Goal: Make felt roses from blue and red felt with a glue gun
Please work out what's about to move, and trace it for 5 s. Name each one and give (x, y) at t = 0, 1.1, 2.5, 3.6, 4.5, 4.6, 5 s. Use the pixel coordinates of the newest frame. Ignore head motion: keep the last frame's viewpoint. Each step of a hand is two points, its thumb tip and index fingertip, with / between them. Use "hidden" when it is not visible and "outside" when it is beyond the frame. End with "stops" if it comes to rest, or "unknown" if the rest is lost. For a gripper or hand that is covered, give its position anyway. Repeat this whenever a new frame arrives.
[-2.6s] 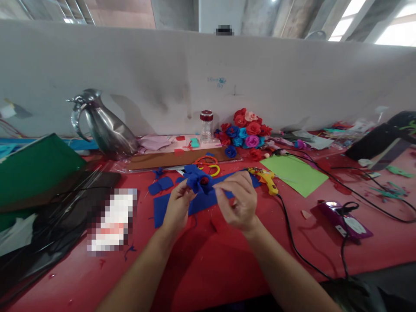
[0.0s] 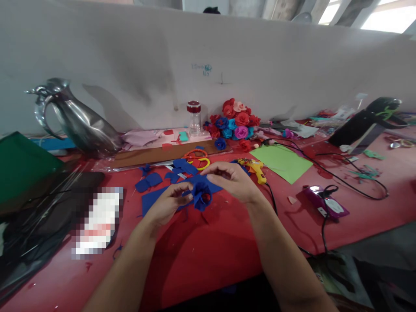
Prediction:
blue felt rose with red center: (202, 193) (189, 187) (186, 177) (192, 175) (186, 171) (184, 172) (189, 177)
right hand: (206, 179)/(200, 180) (195, 174)/(199, 186) (196, 178)/(198, 181) (200, 174)/(201, 175) (208, 168)/(210, 164) (207, 168)/(208, 167) (195, 178)/(197, 181)

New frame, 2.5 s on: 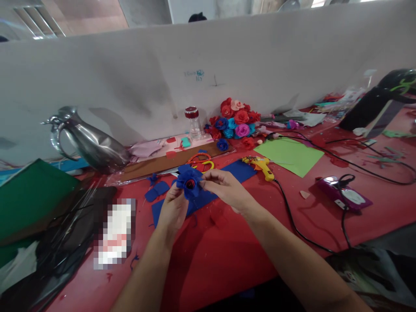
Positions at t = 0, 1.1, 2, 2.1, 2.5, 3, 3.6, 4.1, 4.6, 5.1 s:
left hand: (193, 188)/(191, 184) (193, 189)/(190, 184) (194, 190)/(195, 193) (191, 189)/(193, 191) (188, 192)/(194, 191) (189, 188)/(191, 187) (190, 188)/(190, 185) (194, 188)/(195, 186) (190, 187)/(191, 186) (192, 189)/(191, 187)
right hand: (199, 184)/(202, 187) (204, 179)/(205, 179) (210, 172)/(212, 168) (209, 173)/(210, 171) (199, 183)/(201, 186) (199, 186)/(199, 179) (201, 187)/(206, 192) (204, 184)/(205, 187) (199, 189)/(206, 194) (199, 191)/(205, 194)

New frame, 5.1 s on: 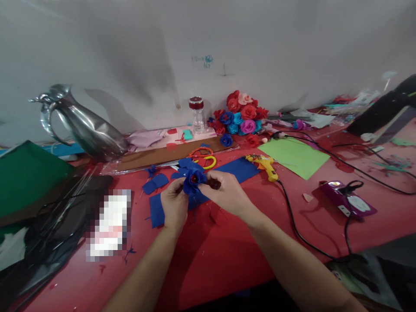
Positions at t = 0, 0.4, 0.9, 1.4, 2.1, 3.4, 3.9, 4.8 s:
blue felt rose with red center: (194, 179) (190, 175) (190, 179) (195, 180) (193, 176) (197, 177) (197, 182) (203, 187)
left hand: (193, 184)/(192, 182) (193, 184)/(192, 185) (191, 190)/(192, 189) (190, 188)/(194, 185) (187, 186)/(191, 181) (194, 187)/(196, 189) (195, 190)/(200, 192) (196, 194)/(204, 195)
right hand: (201, 187)/(207, 191) (206, 184)/(199, 181) (197, 191)/(195, 193) (197, 187)/(196, 189) (198, 184)/(196, 183) (213, 176)/(203, 177) (209, 178)/(208, 180) (210, 179)/(209, 184)

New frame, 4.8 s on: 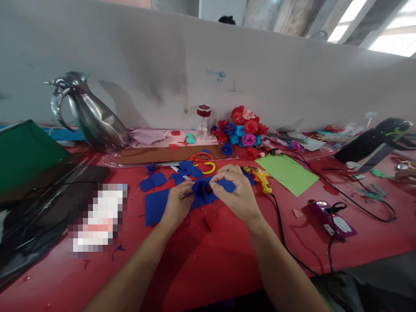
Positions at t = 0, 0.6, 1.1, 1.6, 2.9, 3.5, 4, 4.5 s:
blue felt rose with red center: (203, 191) (200, 183) (199, 178) (201, 178) (198, 179) (194, 184) (191, 179) (185, 176)
left hand: (194, 197)/(202, 199) (189, 191)/(197, 190) (188, 186)/(193, 186) (190, 186)/(196, 188) (191, 190)/(195, 196) (193, 195)/(198, 192) (189, 191)/(192, 189) (191, 182)/(191, 183)
right hand: (213, 183)/(211, 188) (211, 184)/(212, 185) (205, 186)/(203, 184) (204, 186)/(203, 185) (218, 182)/(212, 177) (200, 195)/(194, 177) (206, 194)/(197, 183) (213, 181)/(205, 181)

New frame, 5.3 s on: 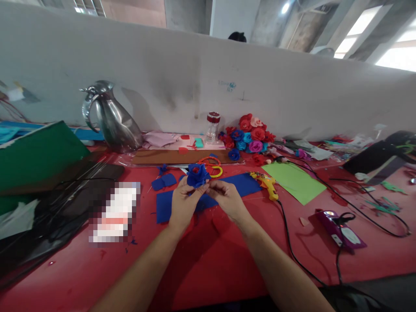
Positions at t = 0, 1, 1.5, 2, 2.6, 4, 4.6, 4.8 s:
blue felt rose with red center: (198, 175) (206, 182) (206, 181) (199, 174) (199, 175) (202, 173) stops
left hand: (207, 186)/(207, 185) (209, 189)/(209, 189) (207, 189)/(209, 190) (205, 187)/(204, 188) (207, 187)/(206, 183) (208, 188)/(208, 194) (207, 183)/(202, 187) (207, 183)/(202, 188)
right hand: (204, 191)/(203, 193) (206, 192)/(209, 194) (206, 191)/(210, 194) (208, 187)/(206, 188) (207, 189)/(203, 190) (209, 184)/(208, 184) (209, 185)/(203, 184) (209, 184)/(204, 183)

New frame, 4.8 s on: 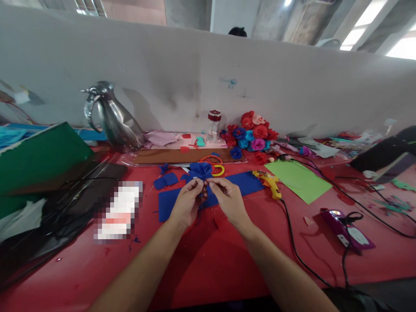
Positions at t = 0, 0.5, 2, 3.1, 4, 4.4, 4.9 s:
blue felt rose with red center: (202, 171) (193, 166) hidden (142, 161) (178, 160) (184, 172) (174, 170)
left hand: (207, 182)/(203, 187) (197, 177)/(194, 178) unknown
right hand: (210, 183)/(205, 182) (217, 177)/(211, 178) (190, 169)/(188, 168) (170, 185)/(169, 182) (173, 172)/(175, 172) (200, 181)/(206, 179) (204, 181)/(202, 180)

